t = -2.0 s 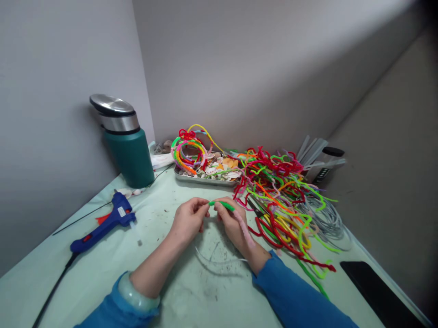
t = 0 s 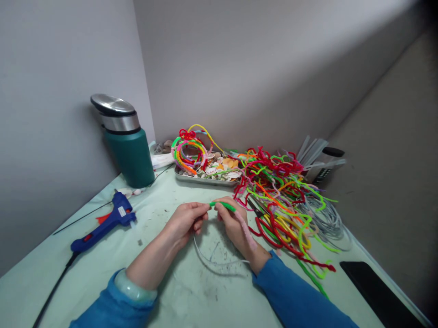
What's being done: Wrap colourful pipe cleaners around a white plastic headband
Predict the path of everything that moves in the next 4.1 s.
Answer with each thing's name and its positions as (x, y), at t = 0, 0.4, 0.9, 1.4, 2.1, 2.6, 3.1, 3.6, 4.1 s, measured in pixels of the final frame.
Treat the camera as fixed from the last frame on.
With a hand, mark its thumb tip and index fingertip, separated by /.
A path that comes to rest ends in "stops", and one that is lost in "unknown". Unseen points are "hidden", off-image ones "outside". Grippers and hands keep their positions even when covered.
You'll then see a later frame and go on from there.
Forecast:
left hand: (213, 206)/(210, 212) (213, 206)/(208, 214) (210, 209)/(207, 215) (208, 208)/(208, 211) (208, 201)/(206, 210) stops
right hand: (219, 205)/(213, 205) (219, 204)/(213, 206) (217, 205)/(211, 208) (218, 205)/(211, 206) (219, 202)/(214, 200) (216, 206)/(212, 202) (227, 196)/(218, 199) (223, 172)/(219, 168) (234, 149)/(235, 153)

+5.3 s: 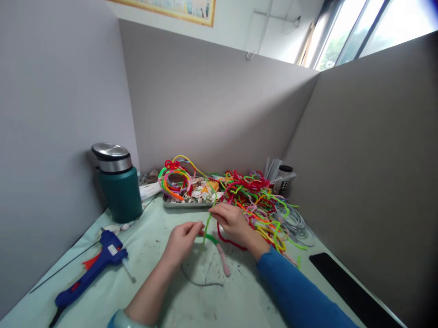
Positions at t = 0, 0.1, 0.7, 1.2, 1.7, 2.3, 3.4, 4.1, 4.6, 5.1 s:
lime green pipe cleaner: (215, 202) (214, 200) (220, 203) (221, 208) (217, 212) (217, 212) (207, 253) (191, 278) (188, 281) (170, 281)
left hand: (202, 223)/(205, 232) (206, 225)/(207, 238) (206, 226)/(210, 234) (205, 228)/(207, 235) (204, 234)/(204, 243) (216, 245)/(218, 246) (213, 233)/(212, 242) (214, 234)/(208, 242) (213, 234)/(209, 242) (207, 227)/(206, 234)
right hand: (216, 215)/(208, 213) (212, 216)/(205, 214) (209, 217)/(208, 222) (207, 222)/(207, 225) (207, 220)/(209, 228) (216, 211)/(214, 220) (210, 217)/(210, 225) (209, 219)/(211, 226) (209, 220)/(207, 224) (210, 218)/(207, 224)

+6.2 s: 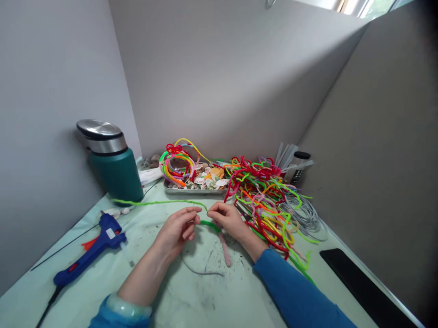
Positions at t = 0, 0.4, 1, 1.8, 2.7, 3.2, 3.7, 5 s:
white headband partly wrapped in pink and green: (202, 222) (202, 222) (201, 222) (200, 220) (204, 221) (207, 227) (208, 227) (211, 221)
lime green pipe cleaner: (163, 202) (172, 194) (173, 185) (179, 197) (187, 184) (204, 180) (197, 183) (185, 196)
left hand: (198, 211)/(201, 209) (203, 212)/(203, 218) (200, 215)/(200, 215) (199, 215)/(201, 218) (205, 223)/(209, 227) (203, 227)/(205, 234) (207, 222)/(205, 233) (210, 224)/(214, 219)
right hand: (208, 214)/(210, 216) (203, 222)/(206, 226) (205, 218)/(206, 221) (204, 220)/(203, 223) (203, 217)/(202, 216) (208, 210)/(209, 215) (208, 211)/(211, 218) (209, 213)/(210, 221)

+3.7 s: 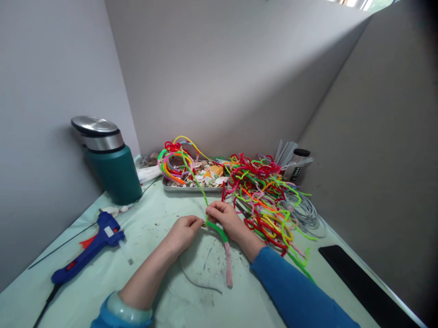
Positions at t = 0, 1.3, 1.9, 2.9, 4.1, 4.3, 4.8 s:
lime green pipe cleaner: (196, 180) (183, 194) (179, 202) (167, 217) stops
left hand: (206, 220)/(204, 231) (208, 221)/(213, 217) (202, 220)/(202, 224) (198, 221)/(200, 221) stops
right hand: (207, 209)/(209, 215) (207, 211)/(209, 219) (203, 218)/(204, 217) (203, 220)/(204, 220) stops

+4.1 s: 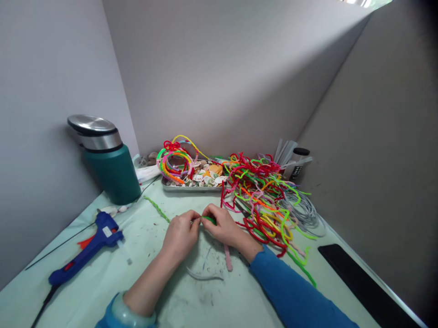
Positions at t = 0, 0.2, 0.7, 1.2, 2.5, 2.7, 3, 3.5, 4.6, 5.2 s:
lime green pipe cleaner: (167, 219) (167, 219) (167, 218) (167, 218) (171, 217) (172, 217) (172, 217) (172, 218) (177, 221) (177, 220)

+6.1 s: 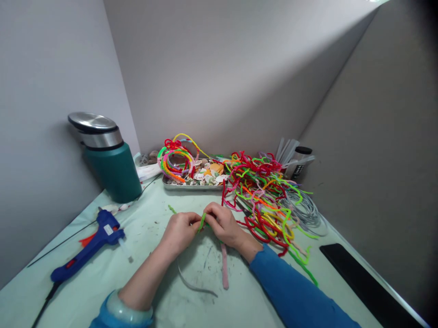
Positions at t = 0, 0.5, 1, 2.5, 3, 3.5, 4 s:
lime green pipe cleaner: (192, 230) (197, 232) (203, 230) (175, 238) (172, 240) (172, 241) (176, 244)
left hand: (201, 223)/(204, 228) (201, 223)/(202, 230) (204, 223)/(204, 230) (201, 220)/(203, 225) (198, 216)/(198, 218) (199, 214)/(200, 219) (201, 212)/(201, 216)
right hand: (208, 217)/(205, 219) (206, 222)/(201, 224) (210, 211)/(205, 218) (202, 212)/(203, 216) (203, 218)/(197, 215) (203, 217)/(202, 221) (203, 218)/(202, 221)

